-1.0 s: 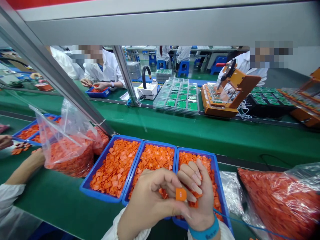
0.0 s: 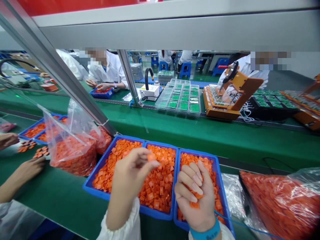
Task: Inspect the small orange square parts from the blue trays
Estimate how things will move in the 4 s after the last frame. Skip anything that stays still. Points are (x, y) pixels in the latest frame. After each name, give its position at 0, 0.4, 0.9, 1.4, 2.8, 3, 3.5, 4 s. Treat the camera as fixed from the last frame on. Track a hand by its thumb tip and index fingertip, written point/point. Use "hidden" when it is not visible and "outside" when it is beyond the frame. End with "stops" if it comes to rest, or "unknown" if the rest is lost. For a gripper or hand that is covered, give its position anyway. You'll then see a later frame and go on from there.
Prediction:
handful of small orange square parts: (195, 199) (193, 200) (195, 195) (200, 191) (204, 190) (203, 192) (206, 196) (203, 198)
left hand: (155, 160)/(149, 157) (125, 148)/(119, 151) (175, 190)/(169, 200) (195, 195)/(194, 199) (180, 185)/(187, 189) (185, 181)/(190, 188) (179, 172)/(176, 191) (177, 171)/(187, 163)
right hand: (197, 162)/(203, 181) (194, 162)/(200, 181) (198, 162)/(203, 180) (205, 162)/(207, 180) (208, 162)/(210, 181) (205, 163)/(209, 182) (202, 165)/(209, 192) (196, 165)/(202, 191)

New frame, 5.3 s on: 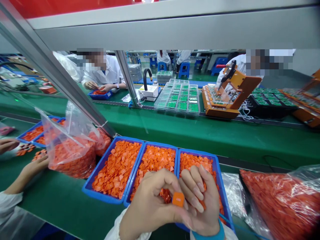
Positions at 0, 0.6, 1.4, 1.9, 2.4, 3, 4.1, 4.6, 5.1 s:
handful of small orange square parts: (203, 197) (202, 197) (202, 197) (199, 194) (203, 188) (195, 180) (190, 189) (189, 193) (189, 197)
small orange square part: hidden hidden hidden hidden hidden hidden (176, 190) (172, 180) (176, 186)
left hand: (196, 226)/(175, 196) (201, 231)/(176, 200) (127, 147)/(119, 148) unknown
right hand: (197, 164)/(203, 191) (196, 165)/(202, 189) (196, 165)/(204, 191) (198, 163)/(205, 187) (200, 164)/(206, 184) (192, 162)/(196, 179) (184, 166)/(185, 181) (179, 173)/(180, 177) (178, 178)/(181, 181)

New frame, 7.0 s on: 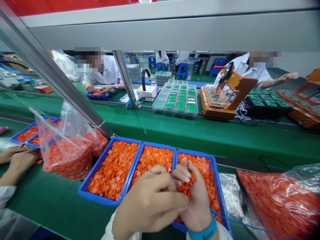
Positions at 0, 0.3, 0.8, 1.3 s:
handful of small orange square parts: (186, 187) (189, 186) (187, 188) (192, 192)
left hand: (182, 198)/(187, 203) (185, 190)/(187, 188) (181, 190)/(185, 193) (170, 182)/(180, 183)
right hand: (186, 160)/(186, 164) (192, 159)/(193, 175) (191, 159)/(192, 175) (193, 161)/(196, 183)

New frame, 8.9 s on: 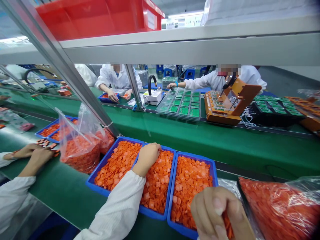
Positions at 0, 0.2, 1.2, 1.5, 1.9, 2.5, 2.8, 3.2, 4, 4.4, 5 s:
handful of small orange square parts: (227, 225) (229, 225) (199, 204) (192, 201) (219, 200) (247, 209) (247, 207) (238, 205) (193, 177) (192, 178) (193, 180)
left hand: (160, 152)/(158, 150) (161, 152)/(158, 150) (162, 170)/(167, 178) (162, 170)/(163, 177) (160, 164)/(163, 168) (181, 197)/(184, 202) (182, 198)/(184, 204) (150, 166)/(153, 170) (187, 189)/(188, 192) (186, 188)/(184, 191) (177, 186)/(189, 185)
right hand: (233, 198)/(215, 212) (234, 199)/(216, 212) (203, 186)/(189, 194) (195, 181)/(181, 188) (226, 179)/(218, 190) (254, 189)/(246, 200) (255, 188)/(245, 198) (245, 187)/(236, 196) (194, 159)/(194, 168) (192, 159)/(194, 167) (192, 160)/(192, 165)

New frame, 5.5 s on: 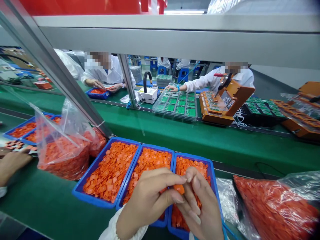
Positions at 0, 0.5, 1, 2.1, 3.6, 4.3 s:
handful of small orange square parts: (198, 201) (194, 216) (190, 219) (206, 196) (207, 185) (205, 190)
small orange square part: (179, 189) (179, 198) (179, 203) hidden hidden hidden
left hand: (185, 200)/(188, 186) (189, 225)/(183, 192) (187, 237)/(179, 200) (126, 153)/(119, 147) (191, 206)/(186, 186) (194, 218)/(177, 192)
right hand: (194, 174)/(187, 183) (189, 189)/(180, 197) (187, 193)/(177, 202) (207, 170)/(205, 188) (204, 164)/(208, 179) (200, 166)/(204, 181)

